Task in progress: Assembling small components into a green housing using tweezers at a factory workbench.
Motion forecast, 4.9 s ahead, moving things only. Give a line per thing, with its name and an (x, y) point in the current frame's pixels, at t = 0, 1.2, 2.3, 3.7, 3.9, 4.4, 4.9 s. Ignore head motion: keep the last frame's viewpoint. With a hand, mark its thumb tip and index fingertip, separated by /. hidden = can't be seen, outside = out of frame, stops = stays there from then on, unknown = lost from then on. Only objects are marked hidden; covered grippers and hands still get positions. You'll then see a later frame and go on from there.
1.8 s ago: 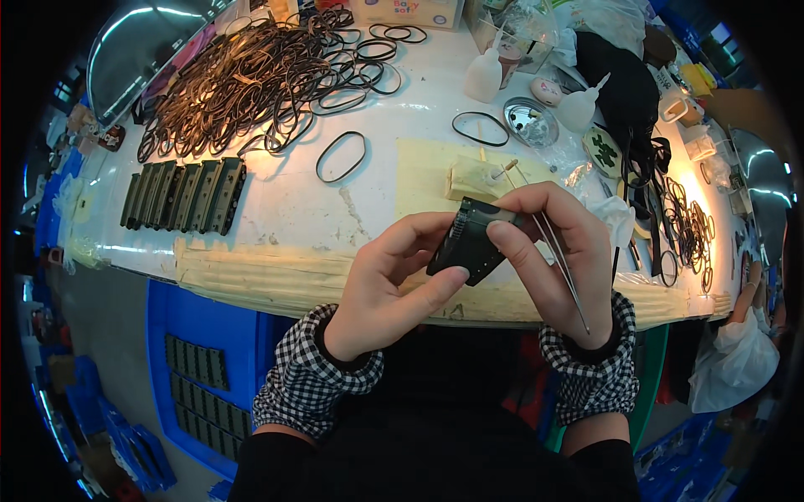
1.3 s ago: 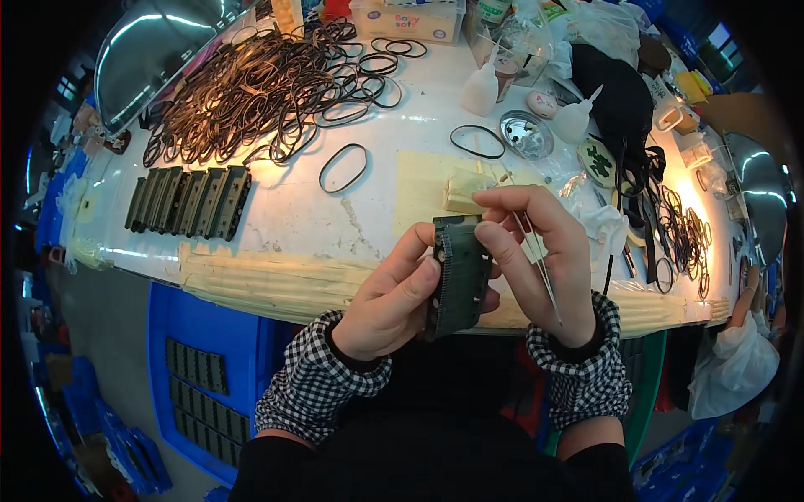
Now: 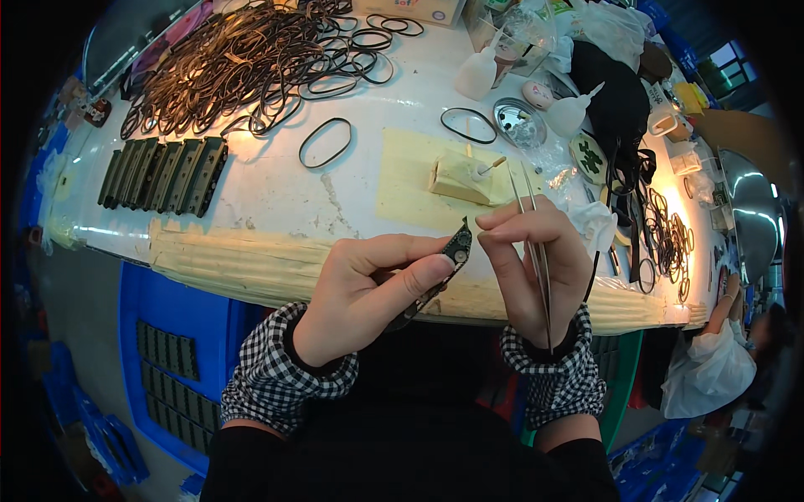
green plastic housing: (442, 266) (436, 297) (423, 264) (411, 243) (412, 244) (406, 247) (406, 249)
metal tweezers: (536, 251) (516, 273) (552, 233) (500, 272) (499, 280) (491, 267) (491, 271)
needle applicator with yellowish handle: (492, 166) (492, 166) (496, 218) (478, 169) stops
left hand: (436, 266)/(452, 255) (427, 306)/(445, 286) (416, 270)/(431, 249) (418, 244)/(382, 168) (421, 249)/(386, 166) (418, 248)/(394, 171) (417, 248)/(393, 177)
right hand: (480, 241)/(485, 228) (466, 282)/(462, 261) (526, 203)/(502, 201) (441, 259)/(461, 221) (430, 261)/(444, 225) (428, 252)/(440, 219) (427, 248)/(437, 227)

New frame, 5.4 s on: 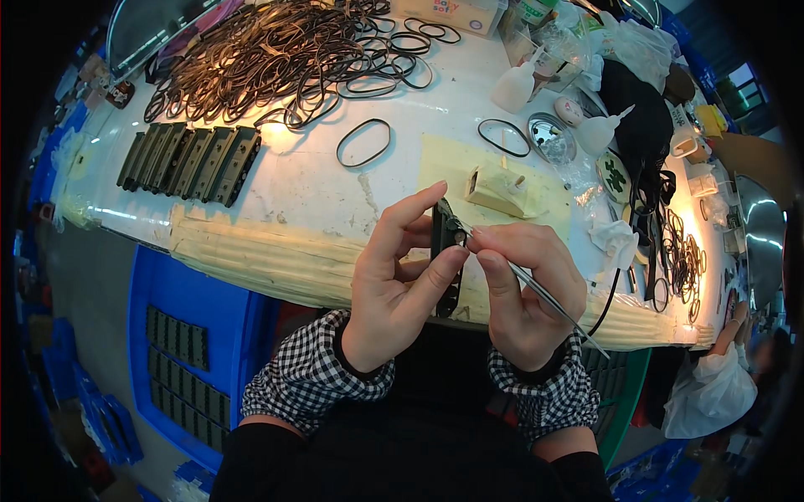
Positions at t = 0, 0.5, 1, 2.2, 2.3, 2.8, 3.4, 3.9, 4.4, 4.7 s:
green plastic housing: (448, 255) (450, 255) (448, 256) (448, 262) (448, 261) (443, 268) (438, 284) (435, 288) (437, 291) (440, 293)
metal tweezers: (530, 282) (527, 269) (522, 272) (544, 273) (543, 279) (560, 286) (562, 303) (568, 304) (572, 302) (563, 335)
left hand: (458, 255)/(440, 184) (457, 247)/(444, 184) (454, 245)/(446, 184) (461, 258)/(451, 192) (461, 258)/(451, 192) (455, 271)/(459, 205) (450, 286)/(467, 221) (450, 292)/(472, 232) stops
right hand: (472, 255)/(483, 236) (473, 236)/(482, 221) (469, 237)/(482, 224) (482, 256)/(498, 245) (481, 260)/(498, 248) (490, 272)/(510, 259) (489, 291)/(510, 275) (494, 299)/(514, 282) (498, 297)/(516, 287) (489, 310)/(509, 301)

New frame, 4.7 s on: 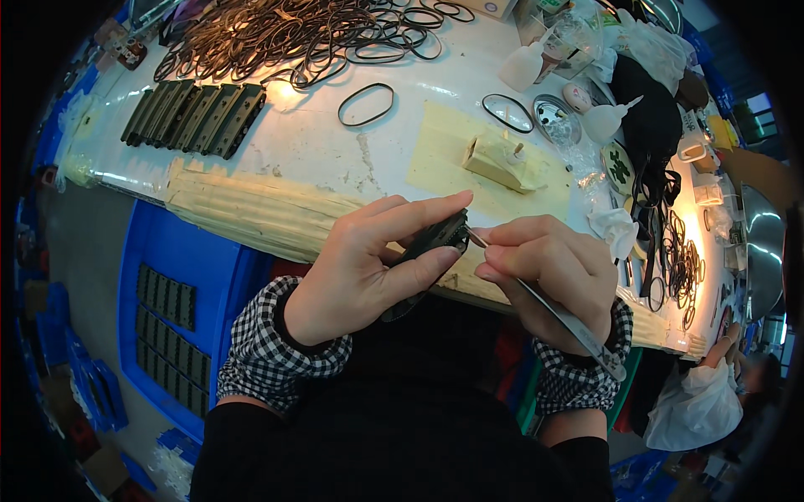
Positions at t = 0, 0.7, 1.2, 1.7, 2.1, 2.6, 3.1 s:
green plastic housing: (425, 254) (453, 248) (472, 231) (461, 206) (410, 194) (418, 200) (310, 162)
metal tweezers: (553, 305) (549, 241) (590, 233) (578, 238) (538, 257) (517, 247) (546, 267)
left hand: (439, 255)/(464, 194) (434, 233)/(446, 158) (455, 262)/(479, 204) (427, 240)/(422, 177) (409, 206)/(433, 178) (417, 217)/(435, 194) (279, 214)/(300, 177)
right hand: (474, 272)/(495, 262) (488, 224)/(506, 204) (554, 171)/(533, 164) (500, 208)/(529, 173) (469, 232)/(507, 234) (449, 223)/(481, 227) (493, 249)/(520, 250)

